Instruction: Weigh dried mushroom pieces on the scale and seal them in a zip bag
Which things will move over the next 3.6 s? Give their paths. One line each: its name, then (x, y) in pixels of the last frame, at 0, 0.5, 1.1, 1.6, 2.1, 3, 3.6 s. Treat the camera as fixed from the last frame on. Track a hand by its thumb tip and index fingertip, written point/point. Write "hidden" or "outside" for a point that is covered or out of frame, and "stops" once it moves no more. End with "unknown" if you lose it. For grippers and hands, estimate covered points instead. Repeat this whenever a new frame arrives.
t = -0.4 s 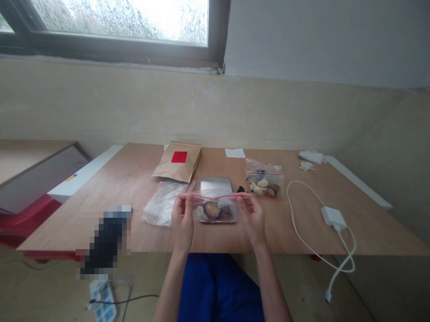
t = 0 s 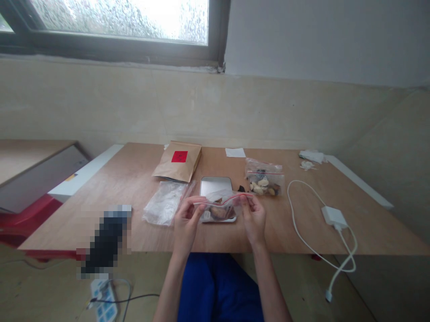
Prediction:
clear zip bag of dried mushrooms: (219, 208) (220, 210) (220, 212) (221, 211) (223, 213) stops
left hand: (203, 203)/(205, 203) (204, 204)/(203, 205) (205, 202)/(205, 199) (206, 203)/(204, 201) (210, 205)/(210, 201) (216, 207)/(218, 206) (215, 206)/(216, 206)
right hand: (242, 195)/(237, 196) (246, 195)/(242, 199) (235, 199)/(231, 200) (238, 199)/(235, 199) (232, 202)/(229, 201) (236, 203)/(232, 206) (227, 205)/(228, 209)

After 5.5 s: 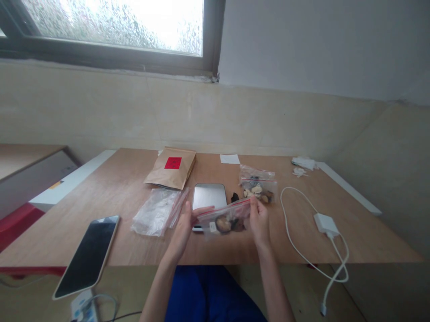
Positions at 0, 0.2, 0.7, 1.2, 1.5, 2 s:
clear zip bag of dried mushrooms: (226, 220) (260, 206) (264, 196) stops
small pile of loose dried mushroom pieces: (236, 198) (236, 198) (236, 198) (235, 199) (234, 199) (223, 188)
right hand: (254, 195)/(244, 207) (285, 187)/(272, 198) (266, 190)/(270, 183) (240, 199)/(233, 192) (238, 202)/(230, 196) (226, 193)/(219, 187)

